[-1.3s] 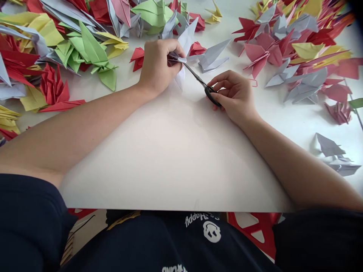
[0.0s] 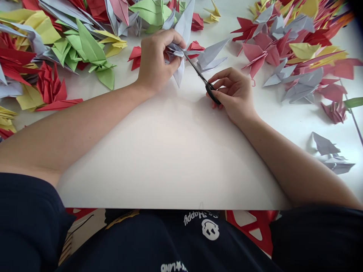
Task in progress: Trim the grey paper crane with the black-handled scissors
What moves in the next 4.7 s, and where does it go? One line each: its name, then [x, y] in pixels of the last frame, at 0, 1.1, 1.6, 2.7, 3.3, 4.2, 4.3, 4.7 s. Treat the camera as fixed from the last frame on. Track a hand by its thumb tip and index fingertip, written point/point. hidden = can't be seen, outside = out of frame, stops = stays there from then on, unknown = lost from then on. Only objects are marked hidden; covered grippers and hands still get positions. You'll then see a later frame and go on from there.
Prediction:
black-handled scissors: [205, 81] [206, 82] [208, 78] [212, 73] [210, 75] [205, 81] stops
left hand: [176, 59]/[186, 53] [175, 53]/[189, 44] [177, 49]/[185, 44] [180, 53]/[188, 47] [175, 56]/[187, 48] [178, 56]/[189, 54] stops
right hand: [204, 93]/[209, 84] [203, 92]/[210, 85] [212, 85]/[214, 80] [225, 74]/[221, 76] [222, 78]/[218, 78] [211, 87]/[212, 84] stops

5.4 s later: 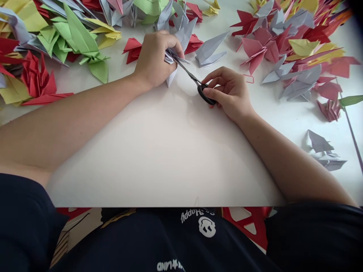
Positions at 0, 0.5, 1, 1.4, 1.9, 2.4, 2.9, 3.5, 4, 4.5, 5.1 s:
grey paper crane: [178, 51] [178, 53] [178, 55] [178, 57] [176, 57] [176, 60] [177, 52] [177, 43] [177, 42] [177, 42] [177, 47]
left hand: [176, 63]/[184, 61] [174, 68]/[185, 65] [181, 66]/[189, 66] [179, 68]/[188, 67] [174, 68]/[186, 64] [174, 69]/[186, 64] [181, 67]/[188, 67] [182, 59]/[186, 60] [180, 58]/[185, 57] [179, 58]/[184, 57] [187, 60]/[190, 60]

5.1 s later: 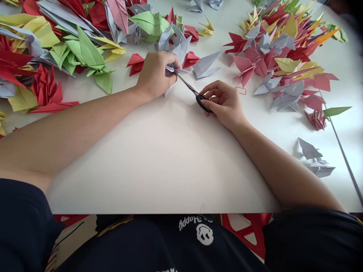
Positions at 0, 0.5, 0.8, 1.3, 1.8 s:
grey paper crane: [176, 63] [177, 66] [178, 68] [178, 69] [177, 71]
left hand: [186, 74]/[188, 74] [184, 81]/[184, 81] [183, 82]/[182, 81] [183, 82]/[184, 79] [180, 83]/[182, 75]

